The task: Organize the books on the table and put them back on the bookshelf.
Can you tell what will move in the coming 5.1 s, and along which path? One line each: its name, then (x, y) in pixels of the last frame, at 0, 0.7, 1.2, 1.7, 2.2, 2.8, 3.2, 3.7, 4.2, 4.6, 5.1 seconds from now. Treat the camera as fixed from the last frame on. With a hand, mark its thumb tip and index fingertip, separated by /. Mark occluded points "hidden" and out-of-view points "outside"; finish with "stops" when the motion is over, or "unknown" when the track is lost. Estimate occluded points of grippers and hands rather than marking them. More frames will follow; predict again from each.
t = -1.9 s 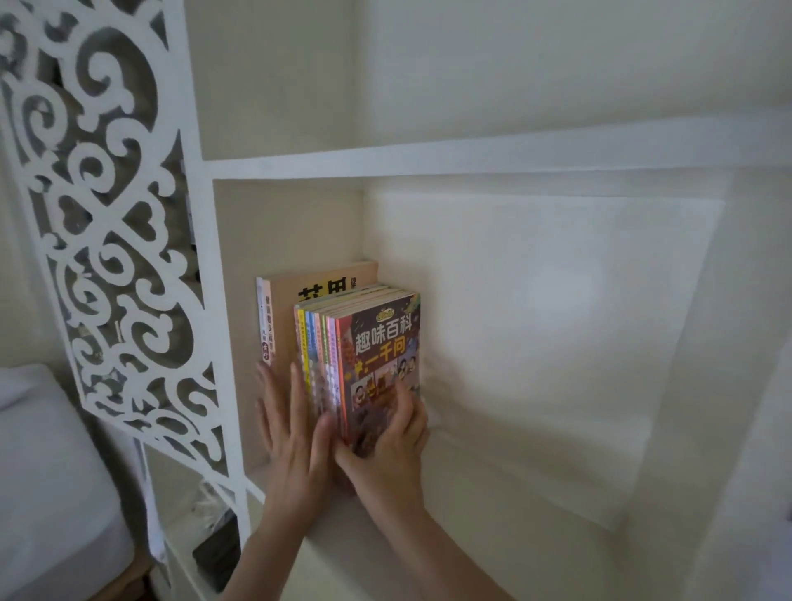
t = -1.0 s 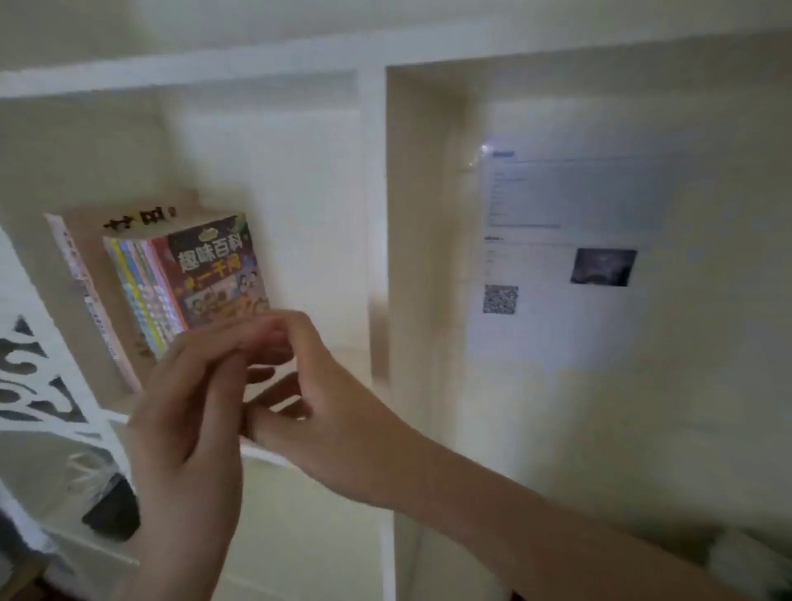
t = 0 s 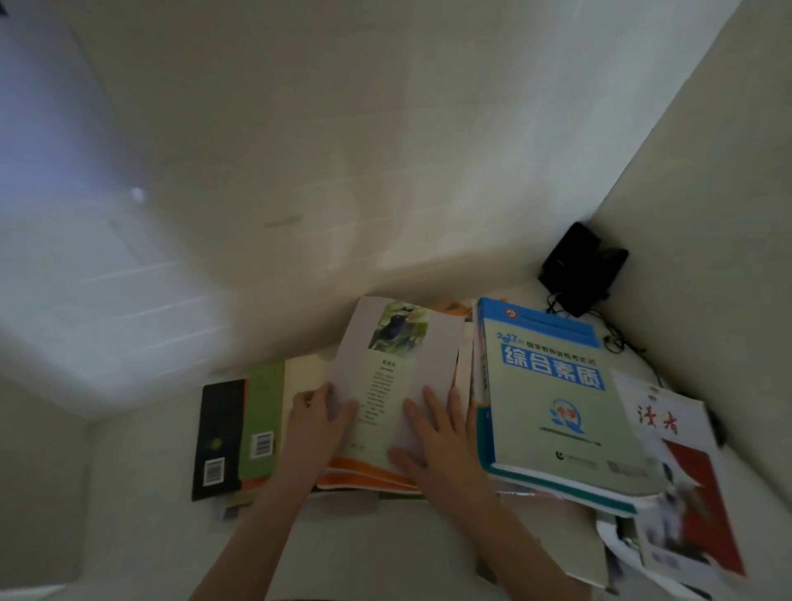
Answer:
stack of Reader magazines with blue picture cover: (394, 387) (369, 413) (361, 390) (333, 421) (313, 427) (426, 404) (609, 413) (685, 472) (702, 485) (705, 487) (723, 501)
left hand: (353, 400)/(327, 384) (325, 425)/(302, 414) (315, 421)/(296, 407) (308, 440)/(304, 421) (277, 430)/(273, 420) (382, 382)/(365, 356) (572, 373)/(558, 350) (653, 436)/(612, 389) (738, 452)/(647, 410) (691, 462)/(621, 402) (690, 464)/(630, 407)
right hand: (393, 449)/(405, 389) (393, 450)/(426, 394) (387, 397)/(398, 360) (303, 492)/(305, 446) (351, 409)/(378, 363) (462, 381)/(477, 347) (632, 403)/(646, 385) (694, 476)/(713, 457) (715, 495)/(719, 499) (721, 494)/(723, 499) (743, 514)/(733, 517)

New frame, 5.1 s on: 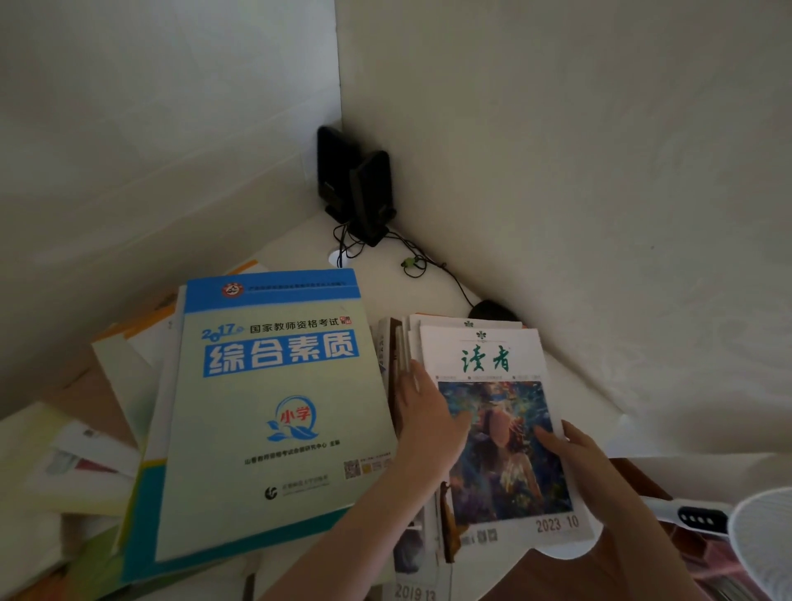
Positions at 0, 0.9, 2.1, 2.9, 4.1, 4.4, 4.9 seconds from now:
stack of Reader magazines with blue picture cover: (497, 436) (531, 409) (533, 295) hidden hidden hidden hidden
cream and green Journey to the West book: (44, 486) (44, 486) (44, 486) (44, 486) (151, 439) (138, 452) (162, 469)
left hand: (467, 405)/(407, 355) (502, 370)/(431, 325) (480, 247)/(434, 138) outside outside outside outside
right hand: (529, 429)/(526, 430) (568, 428)/(562, 405) (577, 338)/(626, 244) outside outside outside outside

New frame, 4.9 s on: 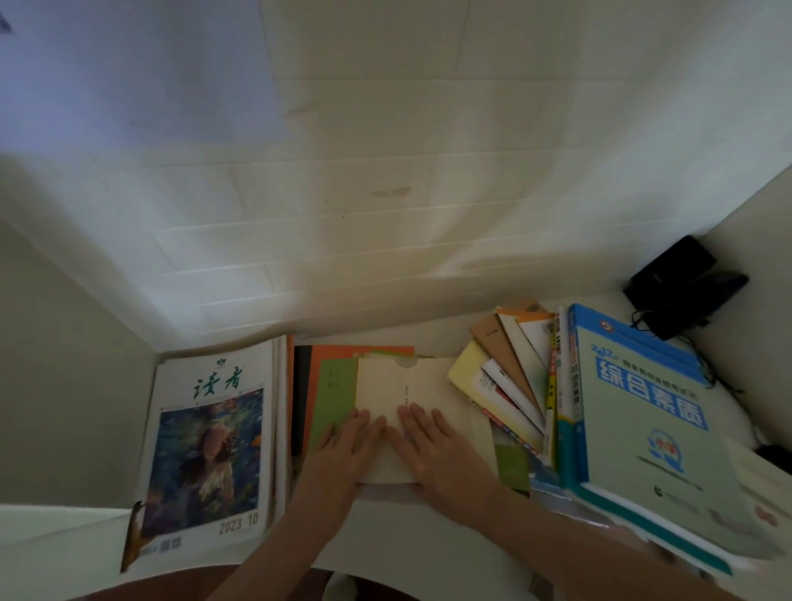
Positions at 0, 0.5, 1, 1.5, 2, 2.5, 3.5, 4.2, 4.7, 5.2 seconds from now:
cream and green Journey to the West book: (398, 415) (336, 419) (302, 439) (275, 434) (235, 454) (274, 523) (351, 552) (329, 554) (315, 556) hidden
green psychology textbook with orange flower: (511, 466) (511, 466) (421, 414) (380, 473) (311, 428) (280, 424) (321, 457) (302, 485) (289, 504) (287, 508)
pale yellow textbook: hidden hidden hidden hidden (438, 406) (438, 406) (430, 407) (350, 420) (312, 419) (285, 390)
orange and white ethics and law textbook: hidden hidden hidden hidden hidden hidden hidden (393, 417) (397, 389) (370, 416)
left hand: (354, 515)/(380, 428) (297, 441)/(299, 410) (263, 454)/(267, 442) (254, 432)/(260, 422) (278, 451)/(235, 437) (274, 448)/(247, 426) (313, 440)/(265, 423) unknown
right hand: (413, 506)/(392, 429) (498, 384)/(491, 351) (458, 457)/(423, 425) (299, 408)/(309, 411) (358, 464)/(390, 407) (322, 485)/(335, 430) (472, 522)/(433, 431) (403, 347)/(381, 353) (308, 413)/(345, 344) (308, 457)/(319, 388)

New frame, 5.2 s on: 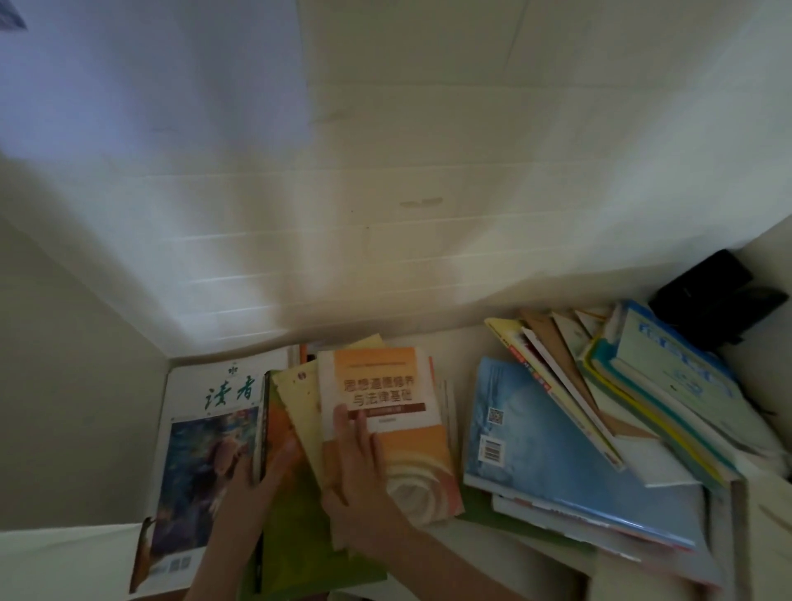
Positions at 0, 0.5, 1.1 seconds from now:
green psychology textbook with orange flower: (303, 533) (315, 581) hidden
pale yellow textbook: (303, 409) (279, 406) (303, 433)
orange and white ethics and law textbook: (390, 436) (353, 461) (360, 491)
left hand: (301, 437)/(263, 438) (314, 449)/(271, 445) (332, 560)/(304, 450)
right hand: (325, 477)/(337, 405) (364, 418)/(406, 403) (386, 453)/(377, 425)

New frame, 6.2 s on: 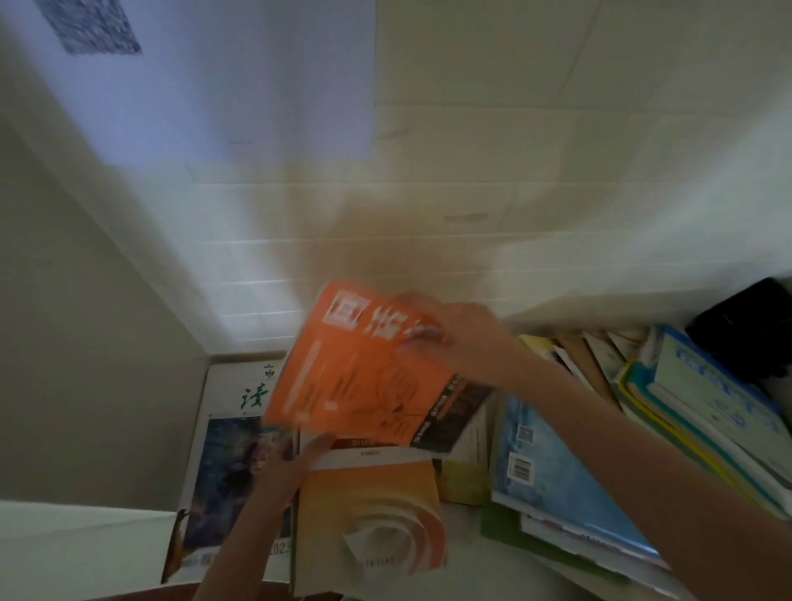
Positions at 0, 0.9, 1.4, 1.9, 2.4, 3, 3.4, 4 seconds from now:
cream and green Journey to the West book: hidden hidden hidden hidden hidden (401, 371) (415, 378) (418, 412)
green psychology textbook with orange flower: hidden hidden hidden hidden hidden (393, 393) (418, 400) (418, 431)
pale yellow textbook: hidden hidden hidden hidden hidden (386, 406) (419, 413) (417, 443)
orange and white ethics and law textbook: (369, 502) (339, 475) (370, 472) (399, 469) (403, 468) (408, 468) (419, 456) (418, 474)
orange and black conversation book: (377, 369) (435, 463) (412, 447) (473, 521) (482, 509) (488, 383) (430, 357) (423, 384)
right hand: (398, 339)/(390, 303) (461, 425)/(460, 415) (431, 417)/(433, 403) (477, 400)/(429, 425) (431, 459)/(443, 420) (450, 478)/(466, 386) (450, 476)/(448, 430) (446, 493)/(445, 456)

